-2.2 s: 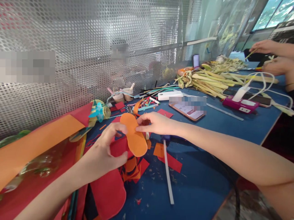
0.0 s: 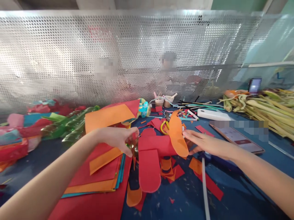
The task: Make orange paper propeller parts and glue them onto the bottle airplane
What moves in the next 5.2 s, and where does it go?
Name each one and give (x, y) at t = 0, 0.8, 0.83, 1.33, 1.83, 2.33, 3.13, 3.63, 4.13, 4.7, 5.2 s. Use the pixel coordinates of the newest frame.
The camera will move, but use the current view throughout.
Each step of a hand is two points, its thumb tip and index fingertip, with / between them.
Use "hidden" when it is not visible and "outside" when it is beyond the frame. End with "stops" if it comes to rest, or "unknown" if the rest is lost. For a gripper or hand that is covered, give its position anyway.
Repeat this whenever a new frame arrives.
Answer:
bottle airplane with red wings and orange tail: (154, 147) (156, 130) (156, 130) (156, 130) (159, 131) stops
orange paper strip: (106, 159) (106, 159) (106, 159) (106, 159) (106, 159) (106, 159) (123, 145) (156, 193) (167, 163) (165, 146) (170, 128)
left hand: (134, 156)/(135, 139) (136, 139)/(134, 135) (135, 139)/(134, 135) (137, 140)/(135, 137) (138, 140)/(138, 135) (127, 135)/(128, 136) (128, 147)/(117, 148) (168, 170)/(164, 179) (161, 164)/(157, 159) (148, 143)/(145, 142) (133, 132)/(132, 130)
right hand: (180, 133)/(174, 137) (195, 115)/(178, 123) (194, 115)/(177, 123) (194, 115)/(176, 122) (191, 117)/(176, 123) (188, 119)/(175, 124) unknown

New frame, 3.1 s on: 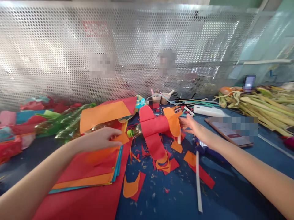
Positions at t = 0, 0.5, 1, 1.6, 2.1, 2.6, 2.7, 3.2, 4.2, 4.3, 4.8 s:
orange paper strip: (119, 140) (150, 183) (162, 155) (160, 140) (165, 122) (164, 127) (159, 137) (162, 160) (186, 189) (191, 187) (194, 185)
white marker pen: (179, 139) (179, 139) (179, 139) (179, 139) (179, 139) (179, 139) (179, 139) (179, 139) (179, 139) (179, 139) (181, 130)
left hand: (124, 142)/(113, 143) (162, 161)/(159, 171) (156, 156)/(152, 152) (143, 138)/(141, 137) (129, 127)/(128, 126) (133, 134)/(135, 127) (132, 132)/(135, 127) (160, 167)/(158, 159) (170, 185)/(194, 187) (175, 185)/(197, 185) (188, 196)/(197, 183)

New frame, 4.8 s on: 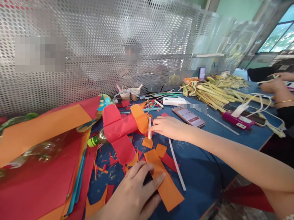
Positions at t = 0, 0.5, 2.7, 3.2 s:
white marker pen: (150, 128) (166, 138) (174, 153) (173, 152)
left hand: (157, 194)/(165, 177) (146, 173)/(147, 156) (163, 219)/(168, 187) (163, 217)/(167, 189)
right hand: (155, 130)/(149, 132) (165, 138)/(167, 138) (160, 149)/(173, 153) (159, 150)/(173, 154)

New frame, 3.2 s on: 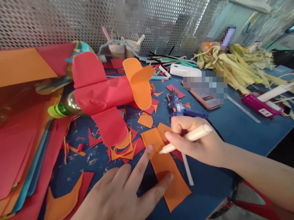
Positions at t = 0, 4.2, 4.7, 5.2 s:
white marker pen: (185, 139) (181, 140) (180, 141) (177, 138)
right hand: (164, 135)/(187, 144) (163, 140)/(182, 141) (162, 142)/(182, 143) (158, 139)/(177, 140)

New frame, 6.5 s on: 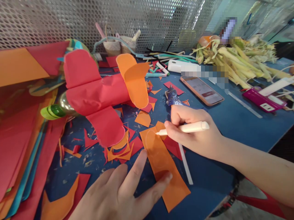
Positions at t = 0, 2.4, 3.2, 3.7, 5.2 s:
white marker pen: (182, 129) (188, 148) (190, 160) (193, 167) (201, 149)
left hand: (152, 215)/(167, 177) outside/(164, 187) outside/(169, 183) outside/(166, 184) outside/(165, 180)
right hand: (167, 124)/(189, 131) (163, 149)/(189, 151) (166, 167)/(192, 161) (171, 178)/(194, 168) (177, 149)/(203, 149)

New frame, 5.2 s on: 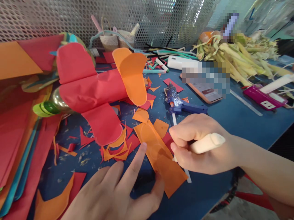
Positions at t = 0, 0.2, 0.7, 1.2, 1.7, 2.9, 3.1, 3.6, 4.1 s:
white marker pen: (200, 147) (200, 153) (202, 159) (194, 164) (198, 161) (186, 128) (175, 138) (164, 144) (150, 145)
left hand: outside/(163, 179) outside/(163, 179) outside/(163, 180) outside/(160, 182) (145, 211)/(160, 180) (105, 174)/(123, 155) (108, 163)/(124, 158) (121, 161)/(131, 139) (130, 162)/(134, 161)
right hand: (175, 147)/(202, 148) (177, 157)/(203, 152) (176, 171)/(202, 160) (171, 178)/(196, 166) (175, 170)/(199, 163) (188, 101)/(190, 125) (172, 134)/(178, 134) (160, 139)/(170, 140) (151, 142)/(160, 140)

